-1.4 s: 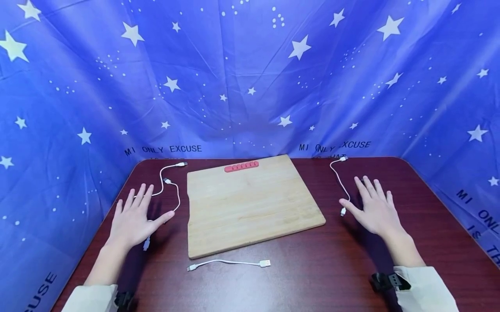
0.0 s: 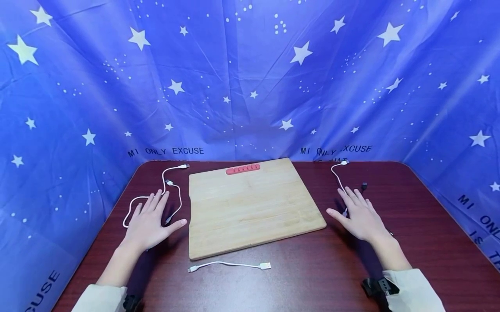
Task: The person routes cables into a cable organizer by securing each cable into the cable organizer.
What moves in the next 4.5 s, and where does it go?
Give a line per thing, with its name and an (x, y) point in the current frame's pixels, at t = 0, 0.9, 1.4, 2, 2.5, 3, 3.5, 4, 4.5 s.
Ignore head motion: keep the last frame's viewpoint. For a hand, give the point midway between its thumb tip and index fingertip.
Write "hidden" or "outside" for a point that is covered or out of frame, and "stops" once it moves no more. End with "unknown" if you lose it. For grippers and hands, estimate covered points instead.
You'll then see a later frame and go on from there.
left hand: (178, 207) (190, 210) (199, 218) (211, 227) (213, 229) (216, 228) unknown
right hand: (338, 200) (327, 201) unknown

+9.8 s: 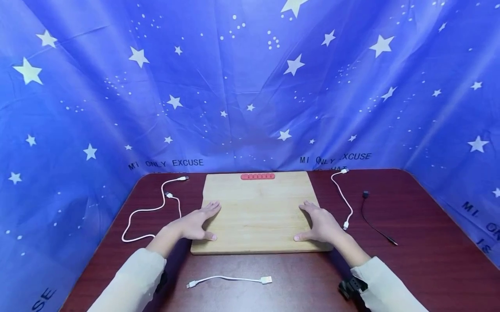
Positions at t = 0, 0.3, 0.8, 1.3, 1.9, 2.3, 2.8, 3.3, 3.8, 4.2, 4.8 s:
left hand: (220, 223) (221, 223) (221, 223) (220, 225) (220, 225) (220, 225) (221, 223) (221, 223) (216, 228) (210, 236) (207, 243)
right hand: (301, 223) (302, 223) (302, 224) (301, 224) (303, 225) (302, 225) (302, 224) (300, 226) (294, 233) (289, 243) (284, 251)

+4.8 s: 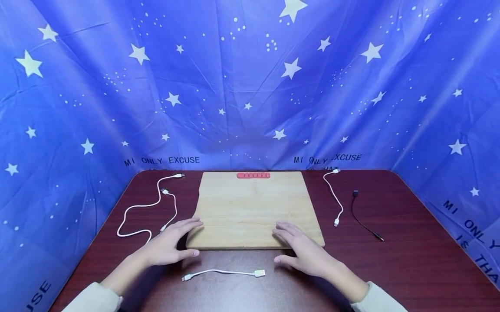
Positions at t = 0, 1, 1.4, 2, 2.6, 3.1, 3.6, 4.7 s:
short white USB cable: (225, 272) (225, 272) (225, 272) (225, 272) (227, 271) (229, 274) (233, 265) (251, 248)
left hand: (203, 239) (214, 253) (221, 262) (219, 274) (215, 276) (214, 276) (220, 272) (245, 264)
right hand: (278, 246) (265, 260) (263, 266) (259, 275) (258, 276) (261, 275) (266, 263) (275, 221)

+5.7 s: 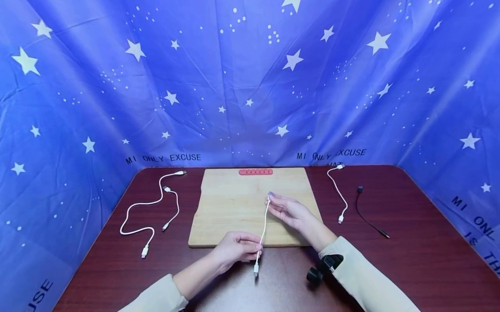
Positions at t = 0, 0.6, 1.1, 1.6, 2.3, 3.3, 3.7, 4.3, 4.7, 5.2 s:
short white USB cable: (263, 233) (259, 213) (253, 209) (251, 204) (250, 197) (245, 188) (245, 184) (244, 180) (244, 180) (242, 176)
left hand: (266, 246) (260, 229) (256, 222) (254, 217) (255, 211) (250, 203) (249, 200) (249, 195) (248, 195) (243, 196)
right hand: (273, 197) (270, 185) (263, 181) (261, 178) (259, 174) (254, 169) (253, 166) (250, 164) stops

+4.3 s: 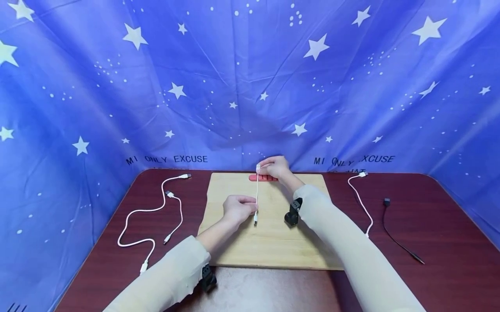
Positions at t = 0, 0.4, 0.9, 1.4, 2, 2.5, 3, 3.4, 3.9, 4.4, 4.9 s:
short white USB cable: (257, 194) (257, 193) (256, 190) (259, 192) (259, 196) (255, 212) stops
left hand: (261, 205) (259, 205) (254, 207) (254, 211) (256, 215) (255, 214) (248, 219) (235, 220) (207, 218) (176, 226) (174, 231)
right hand: (261, 169) (261, 169) (260, 168) (260, 171) (263, 170) (267, 173) (268, 181) (262, 189) (247, 198) (231, 202) (212, 206)

